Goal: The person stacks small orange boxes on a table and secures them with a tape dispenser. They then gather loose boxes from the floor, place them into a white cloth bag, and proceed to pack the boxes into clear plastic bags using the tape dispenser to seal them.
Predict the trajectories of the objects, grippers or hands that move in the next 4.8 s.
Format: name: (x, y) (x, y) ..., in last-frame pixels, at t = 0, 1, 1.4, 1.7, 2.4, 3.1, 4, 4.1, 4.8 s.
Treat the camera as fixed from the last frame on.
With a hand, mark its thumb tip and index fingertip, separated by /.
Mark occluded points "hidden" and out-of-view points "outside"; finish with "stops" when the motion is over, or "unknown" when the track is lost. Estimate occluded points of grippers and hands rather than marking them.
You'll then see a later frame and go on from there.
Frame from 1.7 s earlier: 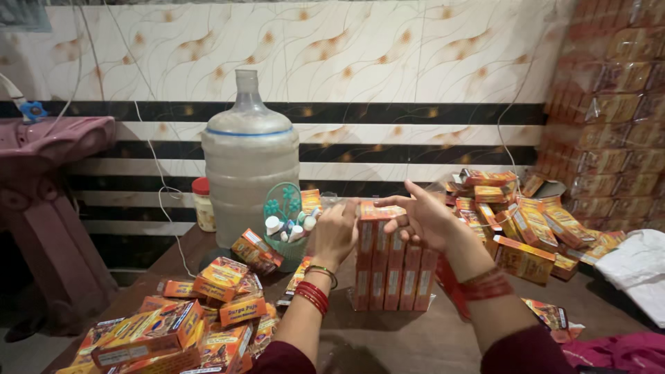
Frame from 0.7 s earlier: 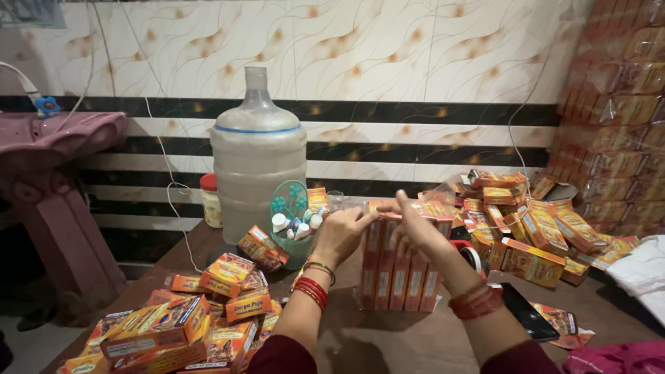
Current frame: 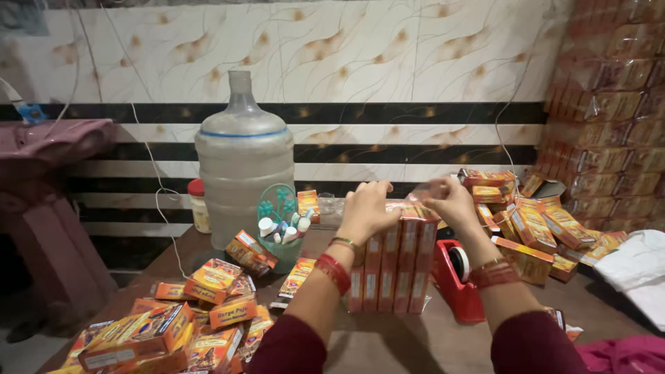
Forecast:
left hand: (398, 208)/(389, 190) (423, 207)/(421, 205) (442, 224)/(427, 218) (431, 209)/(425, 203) (427, 208)/(426, 211) (431, 208)/(429, 211) (427, 208)/(425, 207) (425, 216)/(426, 207) (424, 213)/(426, 208)
right hand: (428, 200)/(434, 184) (438, 198)/(438, 195) (455, 196)/(450, 193) (439, 207)/(449, 197) (474, 273)/(476, 281) (484, 311)/(487, 320) (457, 187)/(428, 210) (454, 189)/(428, 212) (441, 196)/(434, 209)

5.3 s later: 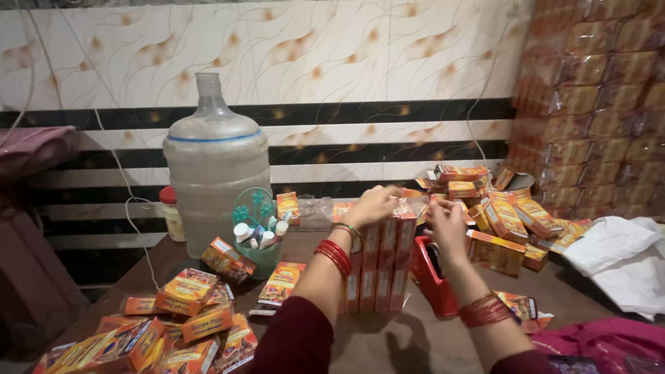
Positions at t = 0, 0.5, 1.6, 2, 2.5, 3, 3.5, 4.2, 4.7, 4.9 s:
left hand: (400, 200)/(405, 191) (407, 209)/(425, 199) (381, 212)/(378, 211) (381, 227)/(373, 222) (381, 227)/(376, 220) (381, 231)/(382, 215) (381, 235)/(382, 217) (381, 242)/(377, 217) stops
right hand: (435, 201)/(435, 201) (404, 238)/(404, 219) (403, 243)/(400, 212) (413, 241)/(406, 214) (460, 272)/(460, 278) (463, 271)/(463, 279) (461, 292)/(461, 295) (408, 198)/(407, 204) (380, 205)/(382, 202) (388, 212)/(398, 210)

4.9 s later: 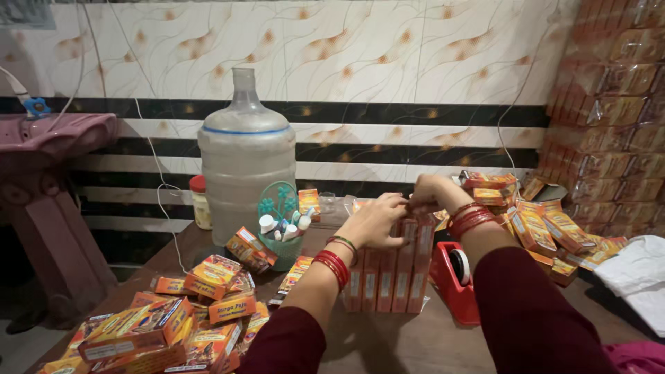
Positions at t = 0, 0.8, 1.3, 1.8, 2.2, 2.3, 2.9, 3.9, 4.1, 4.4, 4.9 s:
left hand: (404, 240)/(402, 214) (410, 248)/(405, 218) (409, 249)/(403, 218) (409, 248)/(406, 216) (409, 245)/(412, 207) (410, 245)/(411, 203) (408, 245)/(403, 206) (410, 248)/(427, 205) (414, 249)/(407, 207) (411, 251)/(406, 203) (414, 251)/(404, 211)
right hand: (415, 211)/(425, 210) (481, 273)/(480, 279) (485, 292)/(487, 294) (484, 298)/(484, 304) (469, 308)/(472, 315) (461, 301)/(457, 308) (452, 187)/(410, 206) (436, 196)/(415, 207) (472, 192)/(449, 199) (482, 270)/(482, 273) (492, 276)/(496, 284)

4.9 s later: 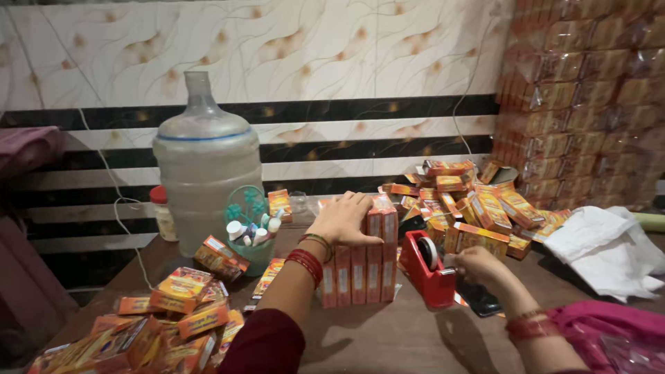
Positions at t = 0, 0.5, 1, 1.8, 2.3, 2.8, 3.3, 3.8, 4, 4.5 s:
left hand: (379, 244)/(368, 207) (376, 244)/(367, 205) (378, 244)/(368, 203) (369, 231)/(351, 190) (370, 235)/(359, 195) (369, 237)/(355, 207) (322, 192)/(303, 198) (333, 177)/(331, 176) (343, 189)/(336, 182) (346, 194)/(337, 186)
right hand: (455, 260)/(459, 267) (447, 282)/(445, 288) (436, 288)/(439, 296) (360, 191)/(366, 197) (367, 197)/(373, 204) (380, 205)/(399, 199) (340, 224)/(353, 196) (324, 246)/(338, 199) (326, 250)/(342, 204) (331, 233)/(349, 191)

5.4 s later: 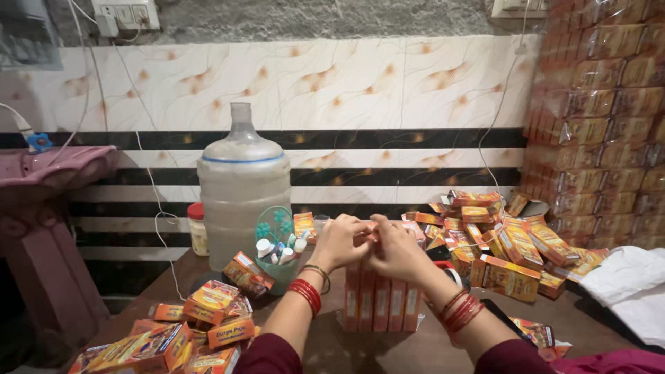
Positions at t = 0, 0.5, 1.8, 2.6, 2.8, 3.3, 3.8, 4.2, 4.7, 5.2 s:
left hand: (371, 242)/(369, 233) (373, 243)/(364, 234) (372, 245)/(366, 234) (365, 246)/(358, 221) (367, 249)/(362, 228) (375, 249)/(364, 228) (376, 250)/(367, 228) (376, 251)/(367, 228) (377, 252)/(368, 230) (370, 253)/(352, 225)
right hand: (373, 256)/(375, 218) (463, 289)/(463, 294) (421, 261)/(426, 267) (369, 232)/(380, 232) (371, 232)/(392, 232) (466, 275)/(470, 276) (470, 288)/(475, 295) (477, 311)/(473, 319) (466, 327)/(465, 328) (392, 193)/(378, 214)

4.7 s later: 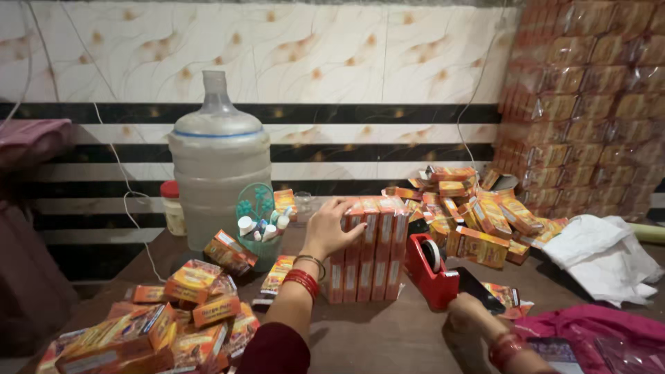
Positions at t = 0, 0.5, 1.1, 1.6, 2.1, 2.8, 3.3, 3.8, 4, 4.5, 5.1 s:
left hand: (365, 228)/(356, 206) (358, 228)/(340, 201) (357, 229)/(346, 202) (357, 231)/(346, 206) (364, 227)/(352, 192) (361, 225)/(350, 204) (366, 223)/(356, 204) (362, 226)/(348, 190) (365, 227)/(344, 186) (359, 228)/(351, 205) (352, 251)/(330, 219)
right hand: (446, 298)/(445, 299) (380, 169)/(365, 190) (351, 188)/(355, 198) (357, 197)/(373, 200) (436, 214)/(443, 215) (443, 266)/(444, 271) (452, 287)/(456, 295) (408, 248)/(410, 251) (365, 200)/(368, 202) (359, 208)/(378, 206) (389, 253)/(385, 219)

